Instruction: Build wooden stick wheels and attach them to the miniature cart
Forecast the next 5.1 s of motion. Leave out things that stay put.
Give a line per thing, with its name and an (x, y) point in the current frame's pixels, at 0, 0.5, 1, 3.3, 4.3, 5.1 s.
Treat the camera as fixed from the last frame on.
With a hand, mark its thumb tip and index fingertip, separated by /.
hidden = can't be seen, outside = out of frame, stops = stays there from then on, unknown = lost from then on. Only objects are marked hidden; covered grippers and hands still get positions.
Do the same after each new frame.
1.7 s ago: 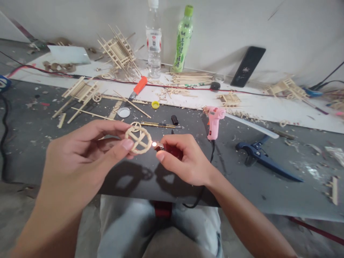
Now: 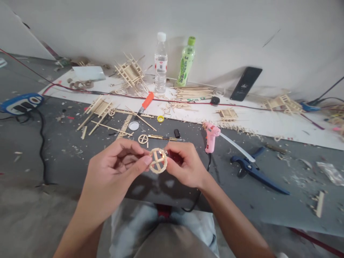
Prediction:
wooden wheel with cross spokes: (157, 161) (135, 156) (155, 165) (156, 162) (156, 162) (159, 169)
red lighter: (172, 154) (174, 144) (170, 115) (165, 119) stops
short wooden dowel: hidden hidden hidden hidden (269, 133) (188, 162)
left hand: (151, 157)/(142, 156) (131, 151)/(122, 151) (151, 159)/(147, 164) unknown
right hand: (158, 160)/(170, 166) (167, 146)/(167, 147) (171, 115)/(170, 112) (243, 127)/(243, 127) (269, 134)/(269, 131) (210, 147)/(214, 148)

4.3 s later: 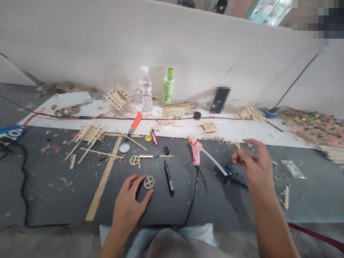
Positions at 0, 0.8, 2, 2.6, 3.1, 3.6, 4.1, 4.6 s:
wooden wheel with cross spokes: (149, 182) (152, 189) (151, 190) (150, 190) (151, 191) (151, 191) (148, 190) (155, 191)
pink hot glue gun: (196, 149) (197, 149) (178, 202) (179, 203) (181, 203) (181, 204) (192, 205) (205, 161)
short wooden dowel: (239, 146) (179, 178) stops
left hand: (148, 188)/(145, 177) (152, 194)/(147, 185) (151, 195)/(149, 185) (151, 194)/(150, 185) (151, 196)/(150, 185) (151, 196)/(149, 186) (149, 195)/(146, 185) (155, 194)/(153, 186)
right hand: (238, 148)/(238, 144) (196, 161)/(200, 161) (175, 209)/(174, 213) (175, 210)/(177, 215) (175, 210)/(178, 216) (174, 210)/(178, 216) (180, 208)/(179, 210) (195, 166)/(197, 164)

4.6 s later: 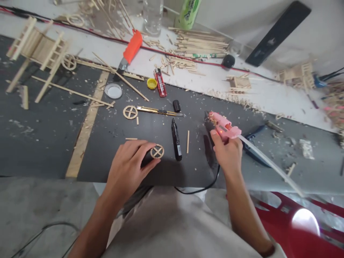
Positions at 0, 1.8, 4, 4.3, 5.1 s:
short wooden dowel: (188, 142) (188, 142) (188, 142) (188, 142) (192, 149)
left hand: (157, 156)/(155, 147) (140, 158)/(139, 150) unknown
right hand: (211, 131)/(212, 129) (269, 53)/(269, 53) (275, 144)/(270, 147) (215, 186)/(211, 187) (191, 151)/(183, 147)

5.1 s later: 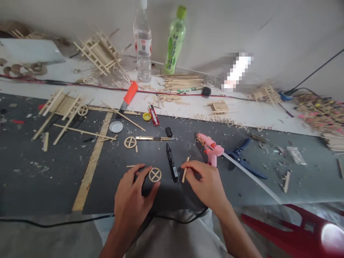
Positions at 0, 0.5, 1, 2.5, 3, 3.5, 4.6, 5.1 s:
short wooden dowel: (185, 170) (167, 179) (163, 180) (160, 184) stops
right hand: (185, 171)/(178, 169) (164, 182)/(158, 177) (161, 182)/(155, 180) (157, 185)/(150, 181) stops

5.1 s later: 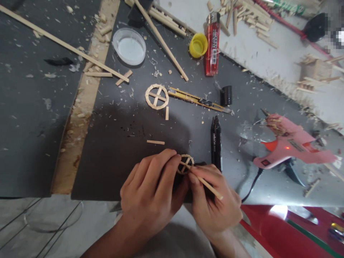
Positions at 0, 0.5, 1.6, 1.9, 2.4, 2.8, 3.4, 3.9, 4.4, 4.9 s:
short wooden dowel: (205, 183) (204, 182) (201, 178) (198, 174) (194, 167) (195, 169) (191, 165) (187, 166) stops
left hand: (184, 172)/(181, 158) (184, 170)/(181, 158) (179, 169)/(182, 159) (177, 170)/(181, 160) (186, 166)/(182, 154) (183, 170)/(190, 161) (181, 168)/(187, 161) stops
right hand: (191, 174)/(190, 171) (191, 174)/(189, 172) (190, 172)/(186, 167) (182, 182)/(225, 155) (218, 199)/(216, 195) (193, 172)/(189, 161) (191, 167)/(184, 160) (191, 165)/(182, 162) stops

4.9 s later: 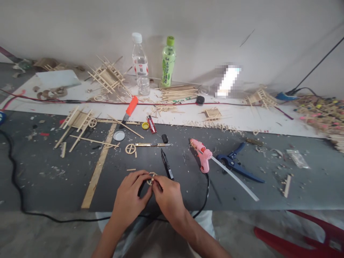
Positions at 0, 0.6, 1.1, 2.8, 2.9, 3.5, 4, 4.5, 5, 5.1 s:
wooden wheel with cross spokes: (131, 148) (131, 148) (131, 148) (168, 195) (167, 194) (169, 193) (171, 195) stops
pink hot glue gun: (202, 153) (202, 153) (202, 153) (209, 190) (208, 190) (204, 194) (206, 195) stops
left hand: (148, 184)/(151, 178) (148, 184)/(151, 178) (135, 172)/(138, 165) (168, 203)/(163, 191) (168, 202)/(164, 191) (170, 198)/(165, 191) (171, 201)/(167, 193) (173, 201)/(168, 192) (173, 197)/(169, 192) (173, 198)/(169, 192)
right hand: (155, 181)/(149, 180) (159, 187)/(155, 184) (169, 177)/(171, 177) (203, 201)/(198, 199) (203, 202)/(197, 199) (200, 196)/(200, 200) (201, 199)/(203, 198) stops

